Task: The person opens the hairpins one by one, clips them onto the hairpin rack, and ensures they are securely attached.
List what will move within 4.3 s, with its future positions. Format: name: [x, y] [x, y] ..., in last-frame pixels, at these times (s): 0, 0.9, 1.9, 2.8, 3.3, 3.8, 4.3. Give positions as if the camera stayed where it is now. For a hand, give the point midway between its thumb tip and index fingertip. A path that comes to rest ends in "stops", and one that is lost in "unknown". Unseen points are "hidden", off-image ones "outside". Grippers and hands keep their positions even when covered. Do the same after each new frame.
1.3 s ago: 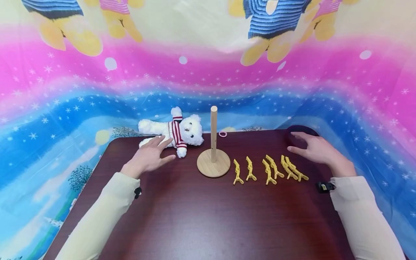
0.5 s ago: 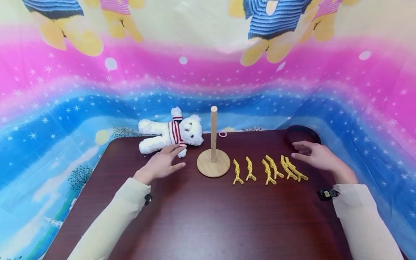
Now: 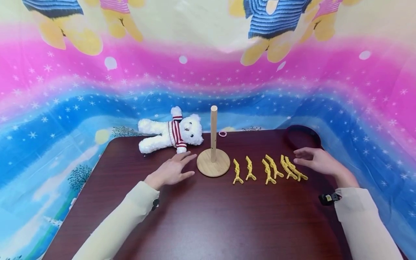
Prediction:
yellow hair clip: [295, 169] [295, 169] [294, 169] [294, 168] [294, 166] [295, 159] [294, 157]
left hand: [197, 164] [204, 172] [207, 175] [208, 175] unknown
right hand: [297, 158] [300, 169] [300, 175] [302, 177] [304, 173] [306, 164] [304, 161]

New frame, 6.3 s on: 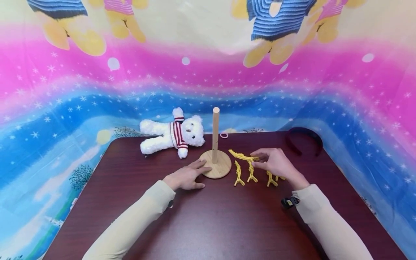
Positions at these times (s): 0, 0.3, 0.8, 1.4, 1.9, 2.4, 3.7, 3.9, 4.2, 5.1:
yellow hair clip: [243, 157] [237, 156] [228, 156] [223, 155] [218, 154] stops
right hand: [253, 160] [247, 159] [241, 160] [233, 155] [229, 154] [226, 154] [231, 155] [235, 154] [242, 154] [261, 156]

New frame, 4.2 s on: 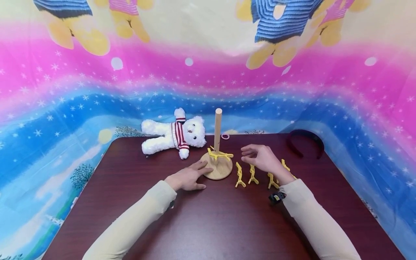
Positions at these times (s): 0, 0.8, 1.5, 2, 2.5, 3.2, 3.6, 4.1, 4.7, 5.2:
yellow hair clip: [287, 168] [287, 168] [287, 168] [287, 168] [288, 172] [287, 171] [288, 171] [287, 169] [285, 163] [273, 160]
right hand: [243, 155] [262, 158] [280, 164] [288, 169] [291, 173] [293, 177] [294, 181] [295, 177] [292, 170] [282, 165]

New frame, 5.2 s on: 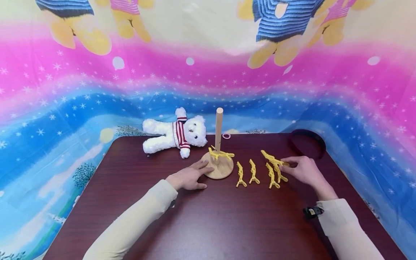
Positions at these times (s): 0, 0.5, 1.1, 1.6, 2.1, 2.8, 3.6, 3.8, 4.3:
yellow hair clip: [274, 160] [262, 157] [249, 154] [242, 153] [236, 154] [228, 152] [220, 149] stops
right hand: [283, 165] [271, 162] [259, 159] [251, 159] [246, 159] [238, 155] [231, 152] stops

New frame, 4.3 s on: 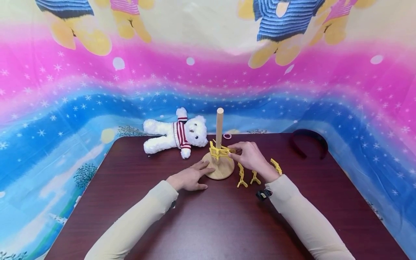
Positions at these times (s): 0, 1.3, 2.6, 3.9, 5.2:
right hand: [230, 152] [238, 154] [264, 160] [280, 169] [285, 180]

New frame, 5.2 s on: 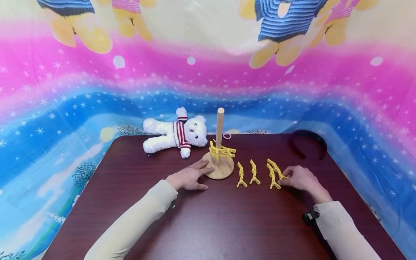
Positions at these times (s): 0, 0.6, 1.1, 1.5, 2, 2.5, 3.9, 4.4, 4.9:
yellow hair clip: [278, 169] [278, 168] [277, 162] [272, 158] [262, 154] [251, 150] [234, 147] [228, 144] [223, 143]
right hand: [284, 181] [287, 178] [286, 170] [281, 165] [272, 161] [261, 158] [242, 154] [236, 151] [233, 148]

